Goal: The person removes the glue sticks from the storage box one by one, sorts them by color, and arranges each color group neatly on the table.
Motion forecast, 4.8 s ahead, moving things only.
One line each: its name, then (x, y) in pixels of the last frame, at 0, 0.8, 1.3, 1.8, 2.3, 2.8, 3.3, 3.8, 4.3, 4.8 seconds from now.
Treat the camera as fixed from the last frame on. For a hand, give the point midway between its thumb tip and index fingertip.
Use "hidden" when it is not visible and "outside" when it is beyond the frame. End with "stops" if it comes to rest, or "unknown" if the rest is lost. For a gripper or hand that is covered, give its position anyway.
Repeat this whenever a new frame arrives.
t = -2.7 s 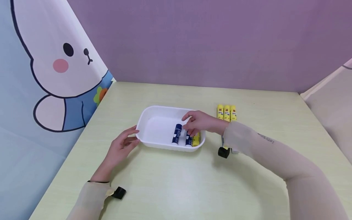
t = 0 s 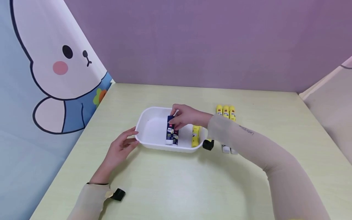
dark blue glue stick: (170, 130) (184, 122) (196, 120) (206, 119) (217, 118) (224, 119) (233, 123) (240, 127) (244, 130) (245, 134)
right hand: (169, 120) (183, 112) (195, 109) (206, 108) (217, 107) (225, 109) (234, 113) (241, 117) (244, 120) (244, 124)

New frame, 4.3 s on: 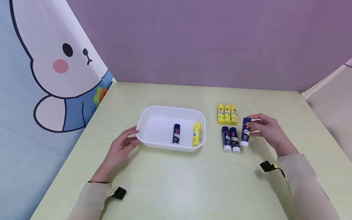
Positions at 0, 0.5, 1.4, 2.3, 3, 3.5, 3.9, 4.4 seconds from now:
dark blue glue stick: (246, 132) (247, 135) (243, 141) stops
right hand: (246, 121) (245, 125) (241, 130) (244, 129) (242, 122) (233, 119) (223, 117) unknown

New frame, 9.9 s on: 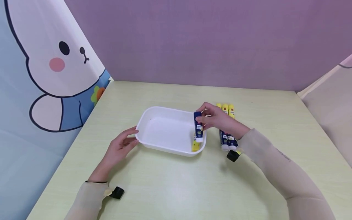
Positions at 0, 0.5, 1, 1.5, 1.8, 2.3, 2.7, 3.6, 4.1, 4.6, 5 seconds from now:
dark blue glue stick: (199, 126) (207, 125) (214, 125) (220, 126) (223, 127) (229, 127) (237, 131) (250, 136) (247, 139) (244, 140) (243, 139)
right hand: (196, 116) (205, 115) (213, 115) (220, 116) (223, 116) (230, 117) (237, 120) (249, 127) (244, 129) (240, 129) (240, 130)

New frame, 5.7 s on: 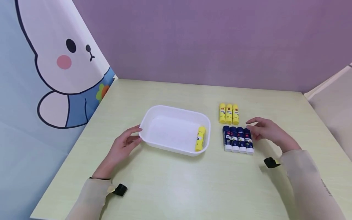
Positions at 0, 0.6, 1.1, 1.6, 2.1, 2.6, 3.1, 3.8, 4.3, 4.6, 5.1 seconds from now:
yellow glue stick: (200, 139) (200, 139) (200, 139) (200, 139) (200, 139) (200, 139) (196, 142) (153, 131) stops
right hand: (245, 126) (235, 123) (222, 122) (214, 122) (202, 124) (189, 128) (181, 133) (171, 123) (162, 124) (158, 125) (153, 125)

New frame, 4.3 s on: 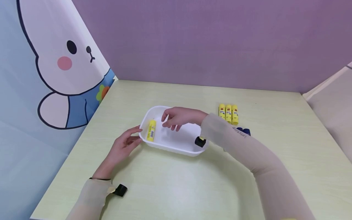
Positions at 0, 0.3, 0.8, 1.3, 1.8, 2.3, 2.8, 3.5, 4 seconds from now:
yellow glue stick: (151, 131) (151, 131) (151, 131) (153, 129) (157, 130) (158, 130) (160, 130) (169, 119) (177, 114)
right hand: (162, 124) (158, 125) (153, 126) (150, 129) (151, 128) (152, 126) (154, 125) (163, 110) (171, 104)

